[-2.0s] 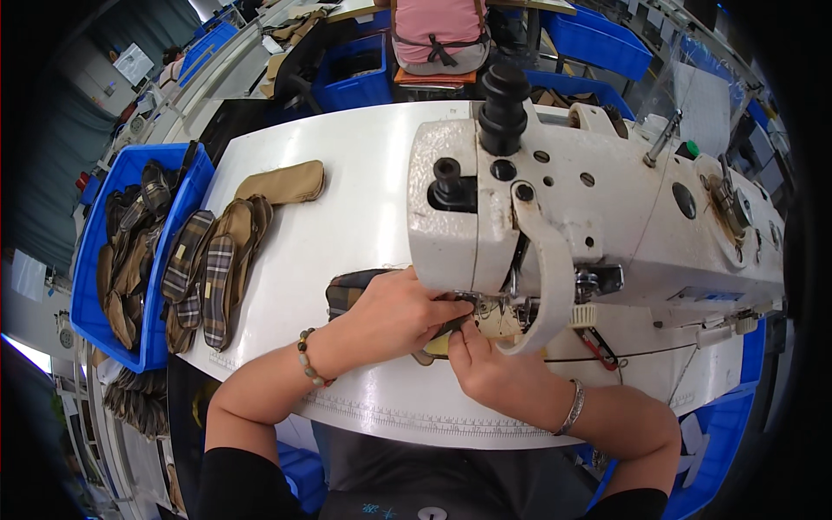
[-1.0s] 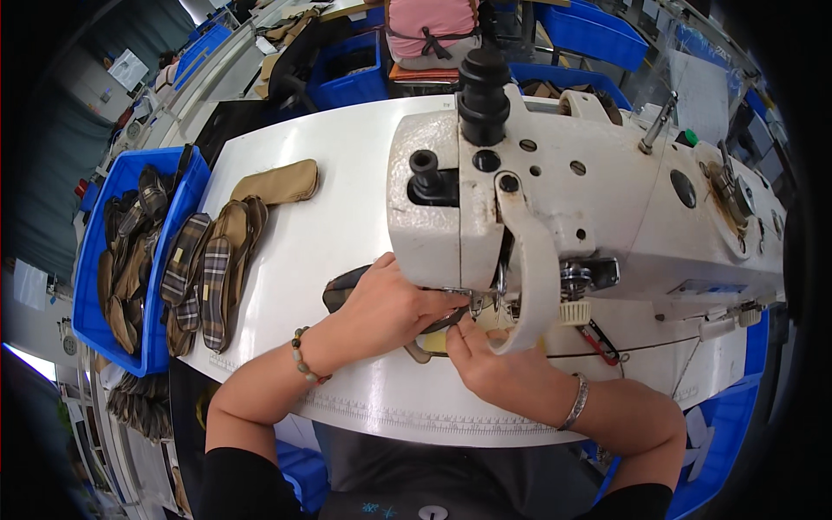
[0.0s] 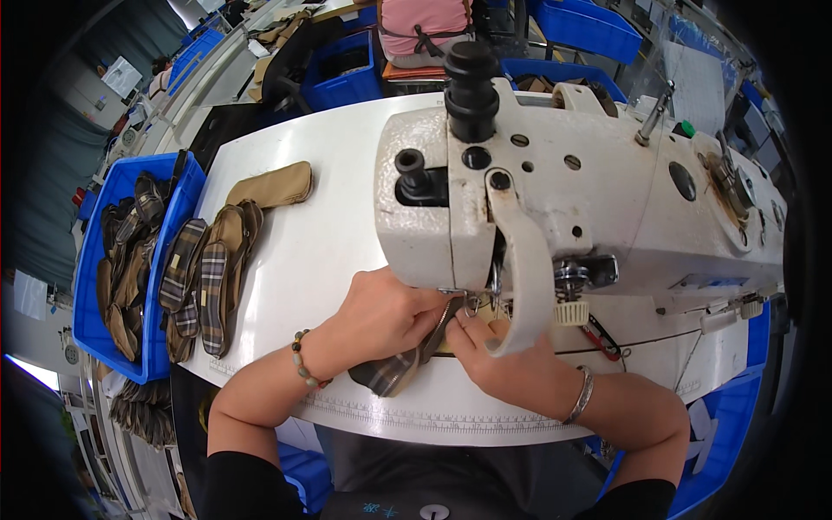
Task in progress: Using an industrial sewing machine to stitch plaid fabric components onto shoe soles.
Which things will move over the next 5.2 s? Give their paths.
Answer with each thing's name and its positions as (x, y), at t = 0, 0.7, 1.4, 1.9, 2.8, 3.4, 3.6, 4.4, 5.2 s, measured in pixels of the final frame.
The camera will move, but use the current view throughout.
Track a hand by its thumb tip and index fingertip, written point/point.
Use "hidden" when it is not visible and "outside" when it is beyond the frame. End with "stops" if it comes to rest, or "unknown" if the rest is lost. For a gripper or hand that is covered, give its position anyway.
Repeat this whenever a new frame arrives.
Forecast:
plaid and tan stitched shoe piece: (406, 354) (408, 360) (425, 359) (430, 364) (438, 361) (439, 344) (440, 344) (444, 329) (445, 314)
left hand: (435, 311)/(447, 300) (445, 313)/(454, 297) (434, 313)/(412, 325) (446, 329)/(460, 310) (449, 331)/(450, 317) (445, 358)/(453, 339) (446, 353)/(455, 337) (444, 335)/(454, 326) (438, 327)/(453, 302)
right hand: (474, 340)/(463, 321) (473, 341)/(470, 334) (474, 357)/(466, 338) (469, 373)/(468, 357) (477, 370)/(479, 353) (478, 393)/(472, 372) (476, 388)/(474, 367) (480, 380)/(477, 362) (474, 360)/(469, 339)

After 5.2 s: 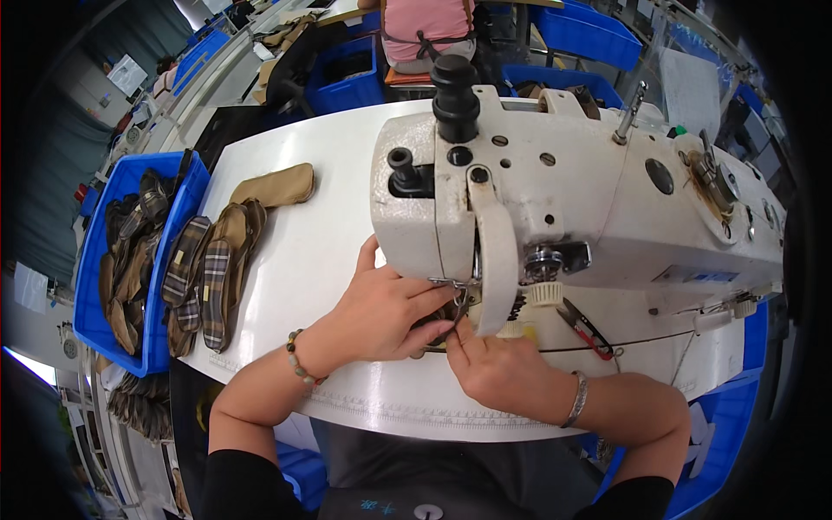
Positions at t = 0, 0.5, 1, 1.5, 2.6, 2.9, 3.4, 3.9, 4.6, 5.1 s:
plaid and tan stitched shoe piece: (439, 312) (433, 295) (428, 296) (434, 296) (379, 237) (379, 236) (378, 260) (381, 261) (385, 238) (382, 256)
left hand: (433, 325)/(448, 301) (421, 336)/(435, 319) (430, 340)/(443, 320) (441, 341)/(452, 327) (431, 319)/(450, 304) (425, 322)/(449, 301) (443, 317)/(455, 297) (427, 325)/(439, 303) (427, 313)/(443, 297) (430, 320)/(443, 301)
right hand: (468, 357)/(463, 337) (468, 359)/(459, 334) (468, 369)/(456, 346) (468, 372)/(460, 350) (473, 345)/(462, 329) (472, 348)/(462, 333) (477, 337)/(463, 325) (473, 328)/(479, 315) (475, 323)/(463, 302) (483, 327)/(476, 314)

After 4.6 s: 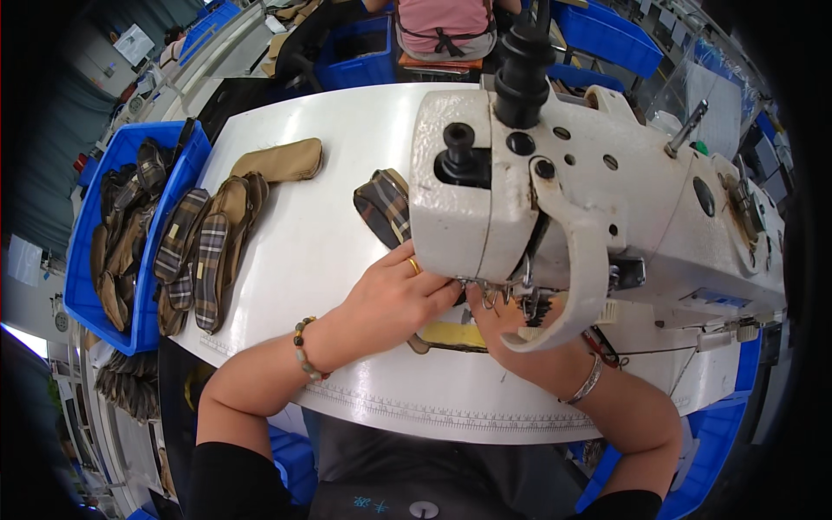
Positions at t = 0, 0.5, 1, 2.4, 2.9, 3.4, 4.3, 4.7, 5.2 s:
plaid and tan stitched shoe piece: (395, 224) (390, 242) (379, 242) (387, 251) (380, 255) (372, 268) hidden hidden hidden
tan fabric sole: (278, 161) (278, 161) (278, 161) (278, 161) (278, 161) (278, 161) (278, 161) (286, 163) (349, 209)
left hand: (434, 306)/(452, 290) (437, 314)/(452, 294) (433, 313)/(451, 293) (439, 307)/(454, 289) (437, 300)/(448, 283) (413, 309)/(430, 293) (289, 218)/(287, 200) (296, 169)/(295, 167) (363, 226)/(360, 219)
right hand: (481, 319)/(471, 297) (489, 324)/(484, 310) (481, 327)/(489, 320) (487, 328)/(482, 319) (486, 324)/(482, 315) (497, 330)/(493, 324) (702, 462)/(725, 452) (499, 403)/(491, 390) (461, 371)/(448, 357)

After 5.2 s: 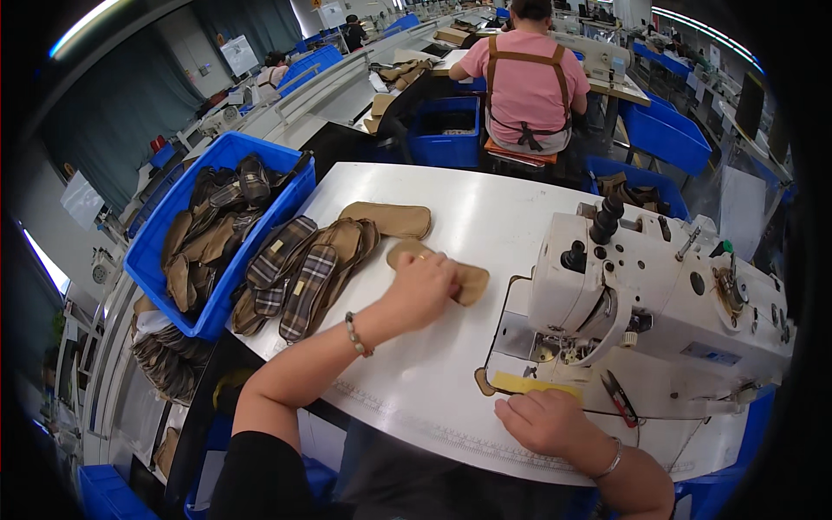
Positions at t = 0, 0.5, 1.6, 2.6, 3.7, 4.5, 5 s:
tan fabric sole: (438, 272) (467, 333) stops
plaid fabric shoe upper: (316, 277) (323, 261) (460, 452) (472, 437) (466, 438) (469, 444) (462, 440)
left hand: (446, 288)/(444, 282) (353, 259)/(348, 248) (504, 369)/(500, 386) (485, 437)/(498, 426) (499, 393)/(494, 409) (467, 467)/(486, 459) (476, 414)/(477, 425)
right hand: (509, 417)/(502, 403) (489, 419)/(498, 379) (477, 472)/(479, 458) (505, 406)/(495, 427) (484, 451)/(479, 443) (490, 458)/(497, 463) (488, 442)/(492, 454)

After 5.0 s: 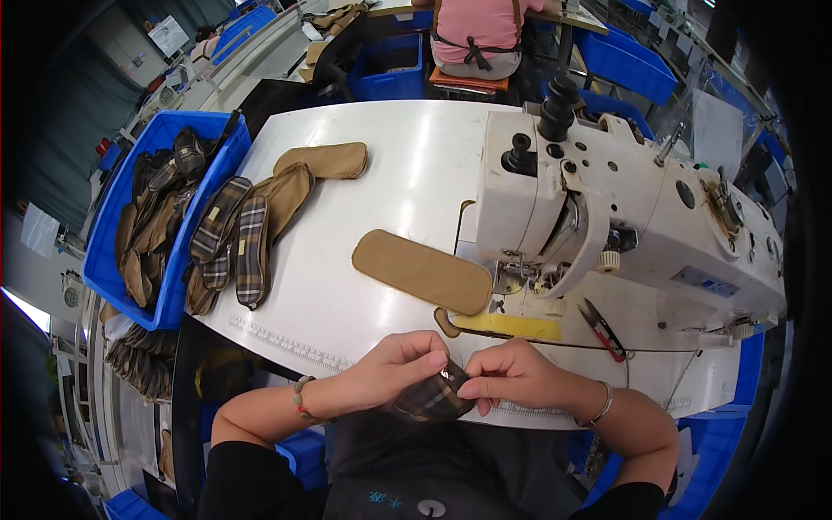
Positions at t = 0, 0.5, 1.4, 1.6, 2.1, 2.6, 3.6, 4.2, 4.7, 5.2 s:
tan fabric sole: (422, 272) (422, 272) hidden hidden (371, 263) (372, 263) (380, 258) (395, 235) (387, 235) (394, 234)
plaid fabric shoe upper: (430, 394) (417, 376) (410, 306) (410, 306) (409, 310) (411, 310) (418, 299) (423, 272) (427, 274) (413, 261)
left hand: (445, 360)/(450, 372) (433, 343)/(431, 335) (473, 289)/(475, 282) (474, 290)/(476, 284) (473, 290)/(477, 282) (474, 287)/(477, 280) (484, 272)/(487, 261) (495, 248)/(509, 226) (478, 250)/(488, 232) (484, 285)/(495, 270)
right hand: (463, 391)/(471, 403) (458, 378)/(463, 374) (488, 348)/(483, 330) (491, 341)/(487, 333) (490, 344)/(482, 325) (493, 343)/(486, 327) (501, 338)/(495, 314) (510, 322)/(501, 294) (507, 304)/(501, 289) (518, 300)/(507, 290)

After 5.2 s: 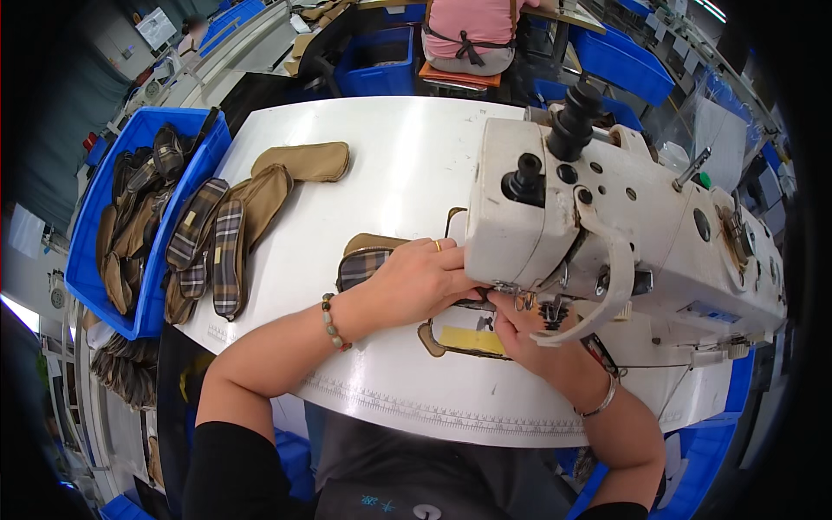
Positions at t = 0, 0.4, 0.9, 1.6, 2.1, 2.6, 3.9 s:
tan fabric sole: (377, 243) (374, 242) (373, 244) (375, 244) (370, 247) (363, 265) hidden
plaid fabric shoe upper: (397, 272) (395, 271) (399, 274) (402, 273) (396, 277) (404, 287) (409, 343)
left hand: (472, 298)/(483, 283) (470, 299)/(482, 282) (470, 297)/(478, 280) (468, 296)/(477, 280) (466, 297)/(477, 282) (472, 289)/(476, 270) (476, 284)/(486, 257)
right hand: (506, 312)/(496, 302) (504, 317)/(497, 306) (504, 330)/(492, 305) (495, 319)/(489, 310) (504, 333)/(492, 306) (502, 337)/(490, 310) (495, 331)/(478, 296)

